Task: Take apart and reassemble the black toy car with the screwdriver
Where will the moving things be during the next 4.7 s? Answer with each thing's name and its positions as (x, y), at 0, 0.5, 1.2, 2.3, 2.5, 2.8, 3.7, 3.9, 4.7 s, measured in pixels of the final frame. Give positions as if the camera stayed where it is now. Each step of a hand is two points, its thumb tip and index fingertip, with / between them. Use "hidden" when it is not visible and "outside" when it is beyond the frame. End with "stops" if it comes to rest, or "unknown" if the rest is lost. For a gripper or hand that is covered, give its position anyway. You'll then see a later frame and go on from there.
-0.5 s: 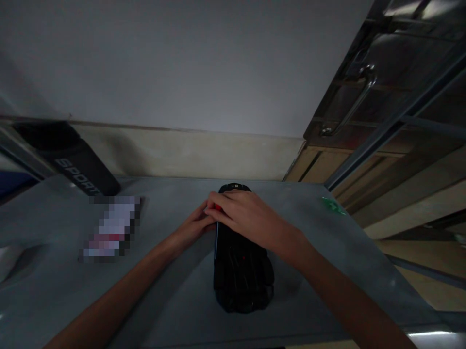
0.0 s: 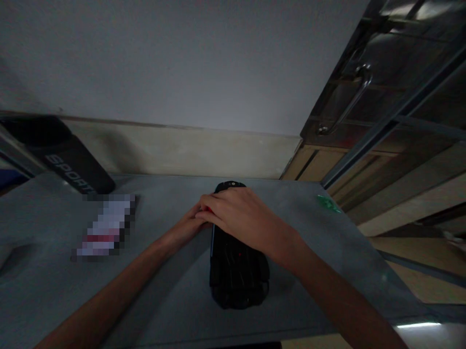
red-handled screwdriver: hidden hidden hidden hidden hidden hidden hidden (218, 205) (254, 193)
black toy car: (237, 246) (237, 247) (237, 247) (236, 250) (236, 250) (236, 251) (238, 246) (237, 242) (238, 234)
right hand: (202, 211)/(200, 212) (206, 211)/(204, 211) (202, 212)/(199, 211) (203, 212)/(203, 211) (205, 216)/(198, 214) (202, 215)/(202, 210) (210, 209)/(208, 208) (208, 208)/(208, 209) (241, 186)/(238, 189)

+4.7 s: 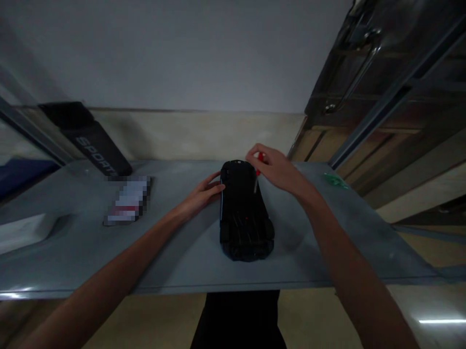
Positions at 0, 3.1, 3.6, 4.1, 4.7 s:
red-handled screwdriver: (258, 169) (265, 197) stops
left hand: (225, 185)/(225, 171) (222, 176)/(218, 168) unknown

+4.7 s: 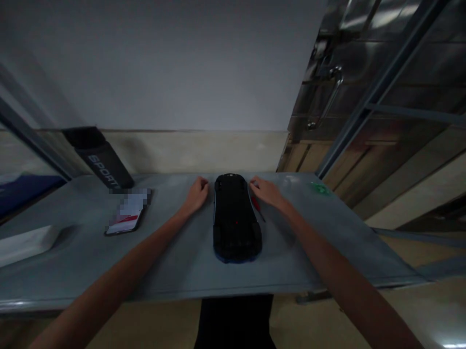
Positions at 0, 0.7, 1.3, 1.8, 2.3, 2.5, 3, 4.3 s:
red-handled screwdriver: (257, 207) (256, 203) (257, 176) (256, 177) (256, 177) (256, 177) (253, 179) (252, 179)
left hand: (206, 185)/(211, 181) (224, 197)/(221, 177) (223, 194)/(219, 175) stops
right hand: (250, 185)/(249, 185) (253, 202)/(249, 198) (255, 177)/(261, 171) (251, 179)/(257, 172) (252, 178)/(257, 172) (252, 179)/(253, 172) (247, 181)/(242, 178) (246, 182)/(237, 176)

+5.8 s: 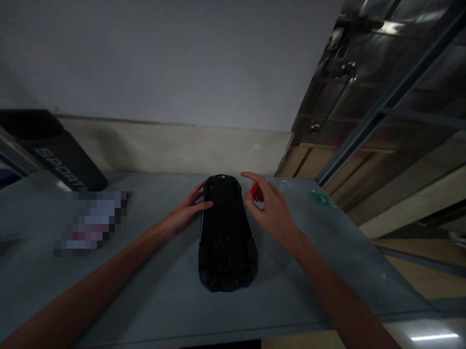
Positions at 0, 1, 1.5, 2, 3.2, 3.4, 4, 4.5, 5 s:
right hand: (248, 193)/(237, 176) (246, 193)/(234, 183) (245, 192)/(234, 184) (247, 193)/(237, 184) (249, 195)/(240, 191) (250, 196)/(240, 192) (248, 192)/(242, 184) (250, 193)/(240, 180) (262, 186)/(257, 178)

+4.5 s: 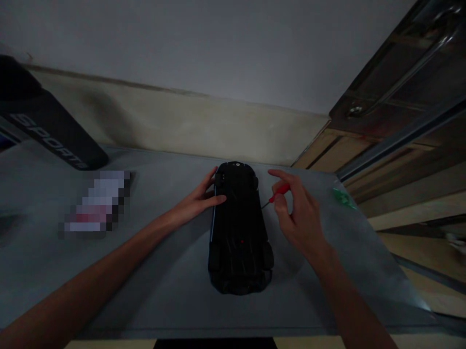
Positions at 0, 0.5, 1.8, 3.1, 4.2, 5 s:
red-handled screwdriver: (275, 196) (286, 189) (216, 186) (223, 191) stops
right hand: (273, 193)/(263, 176) (287, 185)/(282, 174) (208, 189)/(205, 193) (214, 191)/(210, 189) (218, 194)/(213, 195) (214, 190)/(209, 192)

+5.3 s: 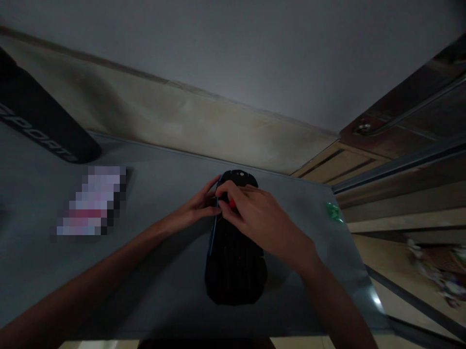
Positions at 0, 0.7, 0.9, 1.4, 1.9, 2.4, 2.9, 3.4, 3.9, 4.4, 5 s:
red-handled screwdriver: (232, 204) (230, 210) (231, 210) hidden hidden hidden hidden (228, 210) (276, 217) (271, 220) (271, 220)
black toy car: (236, 238) (235, 243) (236, 242) (233, 249) (232, 251) (232, 249) (234, 246) (237, 236) stops
right hand: (221, 205)/(215, 202) (223, 213)/(210, 207) (222, 212)/(213, 205) (222, 216)/(214, 216) (219, 223)/(209, 221) (220, 218)/(210, 216) (219, 218)/(208, 216) (220, 214)/(213, 214) (272, 210)/(267, 208) (257, 182)/(251, 182) (256, 168)/(241, 173)

